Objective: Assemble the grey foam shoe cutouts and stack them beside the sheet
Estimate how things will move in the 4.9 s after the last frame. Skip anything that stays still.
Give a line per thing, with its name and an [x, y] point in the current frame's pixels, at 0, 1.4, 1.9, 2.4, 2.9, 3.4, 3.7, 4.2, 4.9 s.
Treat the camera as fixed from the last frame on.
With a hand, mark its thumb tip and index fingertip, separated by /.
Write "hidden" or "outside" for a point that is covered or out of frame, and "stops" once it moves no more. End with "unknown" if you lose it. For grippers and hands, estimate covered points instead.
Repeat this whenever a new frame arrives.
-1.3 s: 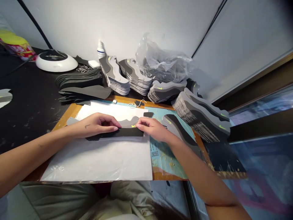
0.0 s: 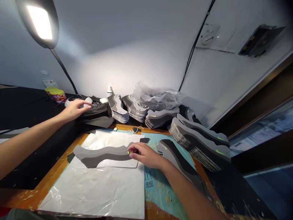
black foam strip: [97, 121] [111, 159] [111, 161] stops
left hand: [96, 107]/[95, 108] [118, 163]/[122, 156] [118, 166]/[124, 158] stops
right hand: [129, 155]/[128, 152] [133, 153]/[137, 156] [136, 156]/[139, 158] [136, 158]/[140, 157] [136, 158]/[140, 158] [136, 155]/[139, 156] [136, 154]/[139, 155] stops

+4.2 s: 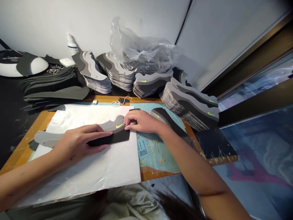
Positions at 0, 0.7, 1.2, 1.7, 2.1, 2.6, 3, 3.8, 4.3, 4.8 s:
right hand: [125, 128]/[129, 129] [125, 126]/[128, 128] [126, 126]/[128, 128] [127, 126]/[130, 127] [126, 130]/[130, 129] [126, 127]/[130, 127] [125, 130]/[128, 128] [125, 132]/[129, 132] stops

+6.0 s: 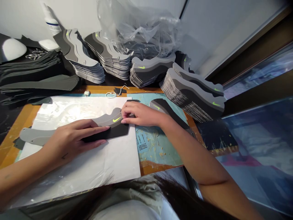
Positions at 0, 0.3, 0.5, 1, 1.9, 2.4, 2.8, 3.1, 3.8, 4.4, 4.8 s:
right hand: [122, 121]/[128, 121] [122, 121]/[127, 121] [122, 121]/[127, 121] [123, 119]/[125, 117] [119, 122]/[122, 120] [118, 129]/[124, 128] [122, 134]/[124, 131] [125, 133]/[124, 132] [120, 134]/[124, 130] [120, 131]/[118, 128] [119, 130]/[118, 128]

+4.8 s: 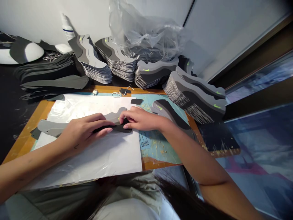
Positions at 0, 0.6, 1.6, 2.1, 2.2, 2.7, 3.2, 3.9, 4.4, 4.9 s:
left hand: [108, 129]/[114, 125] [109, 128]/[114, 128] [110, 134]/[116, 127] [109, 133]/[115, 128] [109, 133]/[115, 127] [108, 133]/[114, 128] [106, 131]/[111, 125] [105, 131]/[110, 127] [103, 132]/[109, 128] [95, 128]/[103, 120]
right hand: [124, 127]/[122, 125] [124, 129]/[122, 125] [126, 135]/[122, 126] [118, 130]/[119, 129] [118, 130]/[119, 129] [119, 135]/[123, 133] [119, 134]/[121, 132] [115, 135]/[122, 131] [109, 136]/[107, 135] [117, 127]/[113, 127]

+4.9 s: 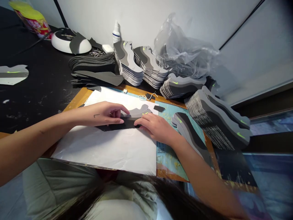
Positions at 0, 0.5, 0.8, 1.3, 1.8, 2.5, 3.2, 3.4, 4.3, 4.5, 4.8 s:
grey wavy shoe panel with green swoosh: [115, 115] [115, 115] [115, 115] [115, 115] [115, 116] [113, 115] [127, 106] [126, 106] [126, 109] [124, 105] [117, 92]
black foam strip: [120, 124] [120, 125] [120, 125] [119, 125] [119, 125] [119, 123] hidden hidden hidden hidden [125, 103]
left hand: [124, 122]/[129, 117] [123, 122]/[130, 115] [121, 122]/[129, 115] [121, 123]/[128, 123] [116, 130]/[128, 123] [115, 141]/[133, 114] [117, 98]/[119, 90] [116, 99]/[119, 94] [117, 98]/[113, 101] [120, 105]/[122, 98] [107, 94]/[117, 99]
right hand: [140, 127]/[135, 125] [143, 126]/[130, 124] [142, 127]/[129, 124] [143, 127]/[129, 124] [142, 128]/[130, 124] [139, 127]/[139, 119] [155, 111]/[160, 99] [154, 110]/[159, 99] [152, 109]/[150, 110] [154, 109]/[151, 109] [164, 100]/[155, 96]

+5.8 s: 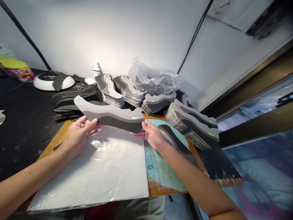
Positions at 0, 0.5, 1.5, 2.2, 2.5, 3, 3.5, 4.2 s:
grey wavy shoe panel with green swoosh: [109, 114] [105, 110] [103, 119] [104, 129] [110, 125] [209, 139] [190, 139] [172, 139]
black foam strip: [115, 123] [111, 120] [111, 127] [112, 136] [116, 135] [220, 147] [196, 141] [175, 136]
left hand: [101, 119]/[90, 124] [100, 122]/[84, 122] [101, 123]/[103, 111] [113, 142]/[113, 121] [113, 142]/[112, 117] [107, 134]/[107, 120] [64, 137]/[75, 131] [10, 126]/[9, 125]
right hand: [141, 121]/[135, 120] [133, 129]/[134, 121] [139, 125]/[137, 115] [132, 132]/[132, 126] [135, 129]/[136, 112] [270, 114]/[251, 103] [152, 131]/[148, 125] [135, 136]/[131, 131]

